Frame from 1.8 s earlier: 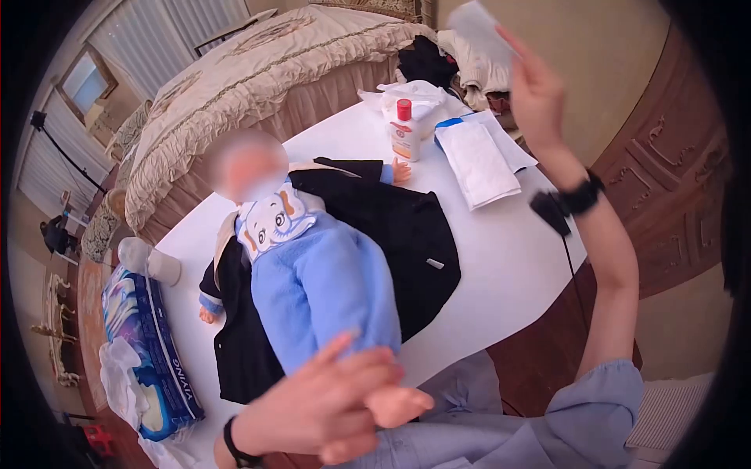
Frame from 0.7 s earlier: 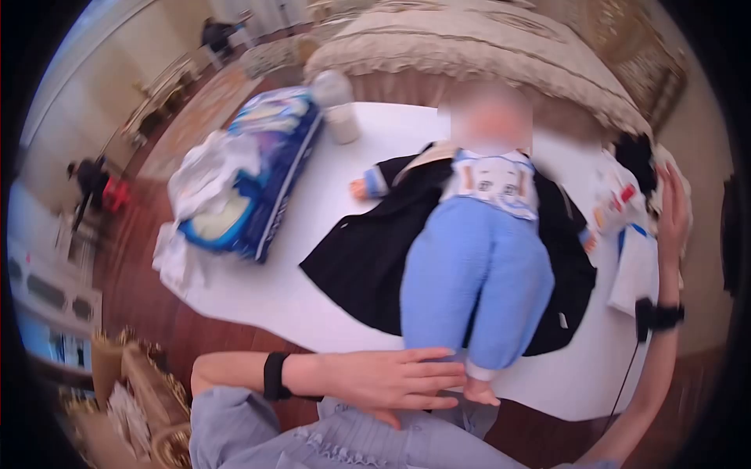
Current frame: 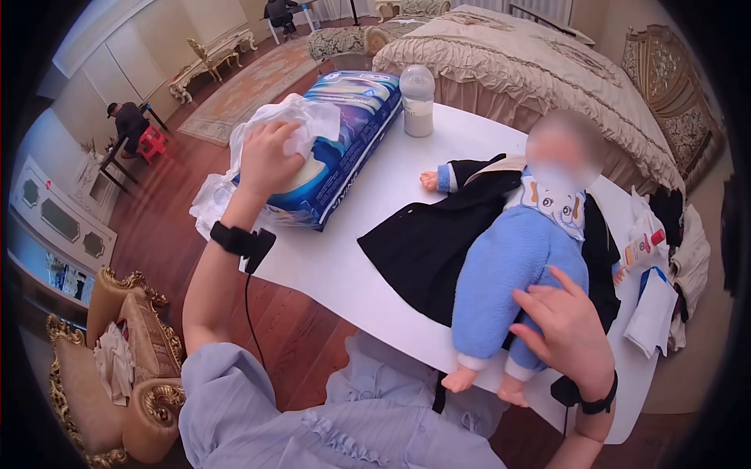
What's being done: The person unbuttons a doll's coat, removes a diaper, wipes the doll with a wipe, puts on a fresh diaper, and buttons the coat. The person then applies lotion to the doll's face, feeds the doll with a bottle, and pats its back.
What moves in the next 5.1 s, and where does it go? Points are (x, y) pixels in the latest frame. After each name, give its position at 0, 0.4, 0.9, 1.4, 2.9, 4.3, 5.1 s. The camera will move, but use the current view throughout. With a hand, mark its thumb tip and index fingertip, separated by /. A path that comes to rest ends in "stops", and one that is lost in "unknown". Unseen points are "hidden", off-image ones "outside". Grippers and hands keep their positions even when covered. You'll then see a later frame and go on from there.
white diaper with pastel print: (293, 124) (296, 125) (459, 221) (479, 216) (474, 272) (395, 286) (458, 362)
baby doll in blue outfit: (530, 240) (530, 240) (530, 240) (530, 240) (530, 240) (530, 240) (570, 226)
left hand: (295, 150)/(293, 123) (282, 127)/(282, 119) (428, 93)/(445, 126) (461, 121)/(487, 134) (478, 220)/(475, 207) (388, 234)/(386, 221) (486, 319)/(481, 309)
right hand: (517, 334)/(522, 297) (528, 310)/(534, 275) (524, 335)/(541, 243) (528, 296)/(557, 235) (481, 367)/(491, 326) (489, 386)/(477, 360) (643, 171)/(627, 145)

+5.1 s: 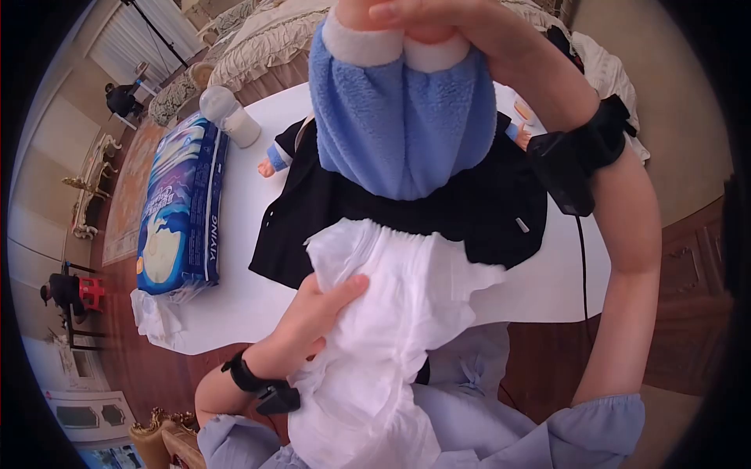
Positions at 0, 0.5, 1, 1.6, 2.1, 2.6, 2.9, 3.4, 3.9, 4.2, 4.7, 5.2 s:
white diaper with pastel print: (381, 328) (398, 296) (409, 281) (411, 214) (399, 228) (424, 306) (420, 301) (414, 295) (408, 296) (396, 286) (389, 286) (386, 282)
baby doll in blue outfit: (401, 129) (403, 114) (400, 111) (393, 113) (402, 138) (382, 170) (384, 184) (392, 174) stops
left hand: (365, 278)/(368, 267) (383, 228)/(390, 232) (380, 207)/(398, 215) (348, 160)/(369, 165) (308, 177)/(337, 185) (382, 324)/(394, 298) (388, 335)/(398, 317) (393, 344)/(390, 331) (386, 343)/(380, 326) (367, 333)/(365, 318) (323, 340)/(336, 315) (324, 354)/(329, 333)
right hand: (372, 12)/(349, 6) outside outside (350, 17)/(324, 20) (384, 95)/(336, 76) (388, 225)/(354, 196) (404, 349)/(368, 330) (490, 305)/(475, 287) (473, 313)/(435, 256) (438, 304)/(407, 256) (440, 268)/(427, 257) (435, 262)/(429, 256)

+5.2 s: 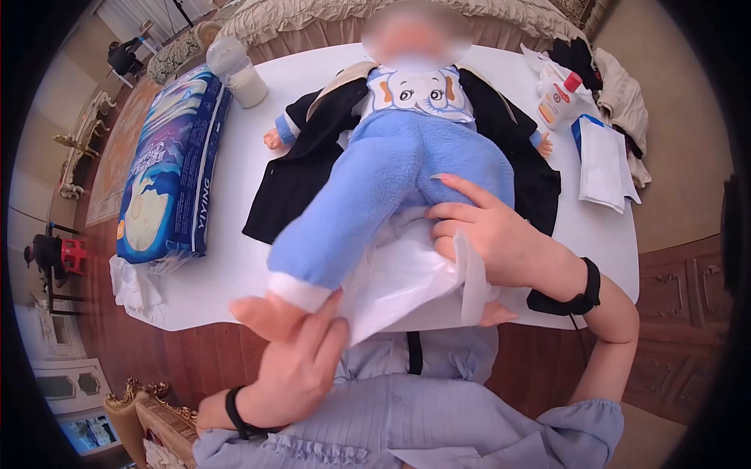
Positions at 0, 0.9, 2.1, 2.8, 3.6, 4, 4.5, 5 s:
white diaper with pastel print: (405, 272) (434, 226) (433, 173) (442, 169) (421, 152) (416, 154) (385, 154) (402, 161)
left hand: (328, 347)/(337, 324) (369, 246)/(371, 224) (327, 145)/(354, 140) (381, 191)/(375, 155) (341, 120)/(348, 121) (348, 127)/(356, 129) (311, 131)/(334, 133) (340, 142)/(339, 132)
right hand: (457, 256)/(452, 248) (454, 242)/(430, 223) (508, 166)/(483, 154) (495, 198)/(480, 155) (497, 105)/(480, 119) (492, 86)/(468, 64) (362, 124)/(340, 96) (365, 123)/(371, 106)

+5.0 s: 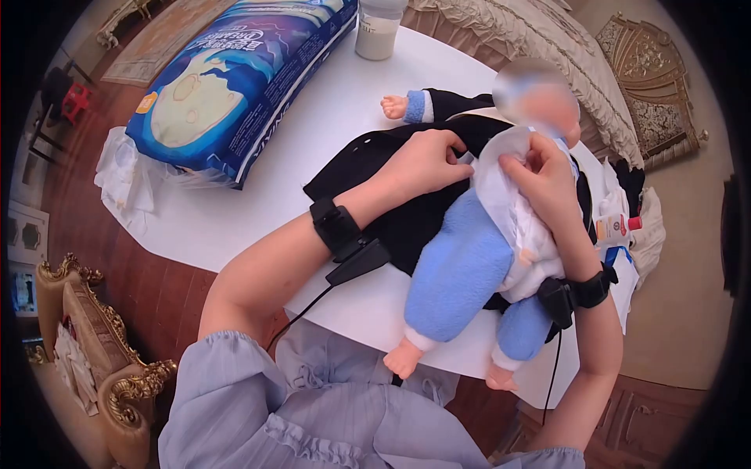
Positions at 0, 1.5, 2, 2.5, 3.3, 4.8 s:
white diaper with pastel print: (514, 223) (517, 220) (517, 225) (524, 230) (565, 244) (521, 236)
left hand: (463, 164)/(460, 150) (453, 135)/(452, 135) (467, 136)/(465, 128) (514, 164)/(510, 155) (558, 159)/(562, 146) (576, 230)/(585, 221)
right hand: (501, 167)/(510, 153) (485, 166)/(504, 165) (493, 163)/(505, 158) (491, 149)/(493, 150) (615, 225)/(604, 227) (560, 253)/(558, 253)

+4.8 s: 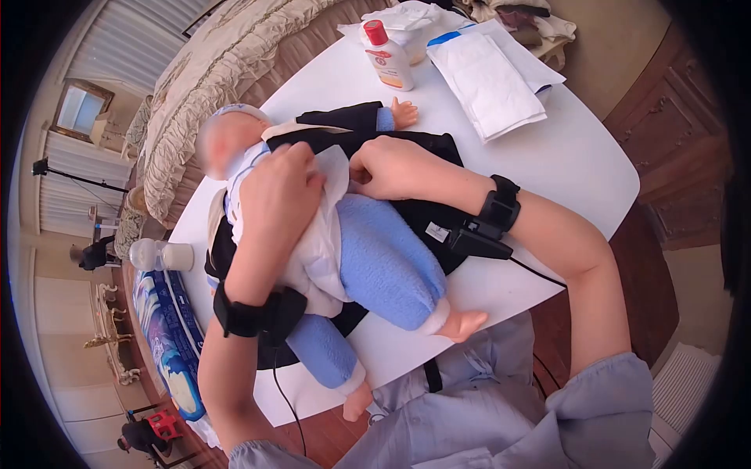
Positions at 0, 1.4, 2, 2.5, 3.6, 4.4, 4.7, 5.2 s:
white diaper with pastel print: (315, 240) (309, 255) (306, 260) (287, 255) (275, 241) stops
black doll coat: (387, 199) (387, 199) (387, 199) (387, 199) (260, 294) (254, 292) (283, 279) (299, 257)
left hand: (317, 177)/(308, 162) (331, 194)/(322, 197) (341, 202)/(311, 139) (199, 181)/(199, 145) (228, 306)/(220, 304) (342, 418)/(347, 373) (214, 226)/(219, 221) (228, 184)/(230, 203)
right hand: (357, 189)/(365, 183) (343, 149)/(358, 157) (304, 166)/(320, 166) (275, 195)/(292, 187) (427, 161)/(442, 148) (352, 405)/(347, 392) (232, 190)/(241, 178) (251, 156)/(270, 160)

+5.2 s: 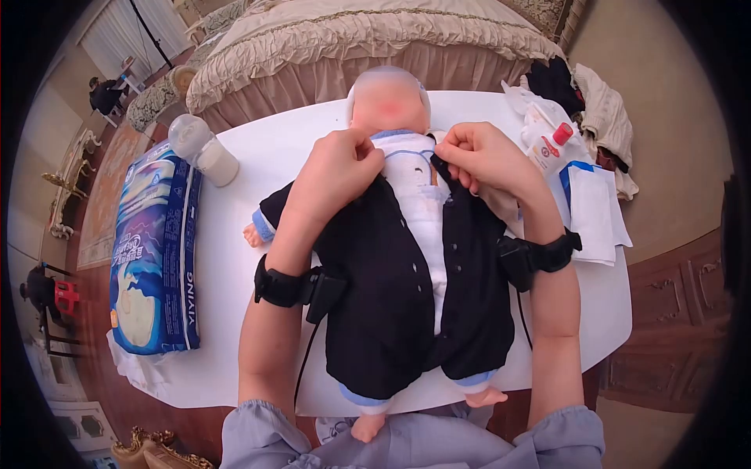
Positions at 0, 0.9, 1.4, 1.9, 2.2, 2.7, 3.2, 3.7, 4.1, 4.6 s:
left hand: (392, 151)/(367, 166) (385, 135)/(382, 143) (388, 143)/(389, 143) (389, 147)/(390, 144) (391, 144)/(395, 143) (396, 153)/(392, 147) (396, 152)/(392, 147) (394, 149)/(392, 148) (393, 150)/(390, 151) (402, 142)/(387, 146)
right hand: (435, 146)/(445, 164) (405, 146)/(413, 156) (403, 146)/(410, 153) (404, 143)/(412, 152) (405, 144)/(412, 153) (402, 142)/(404, 150) (403, 148)/(406, 158) (405, 146)/(404, 153) (401, 148)/(402, 151) (415, 150)/(410, 154)

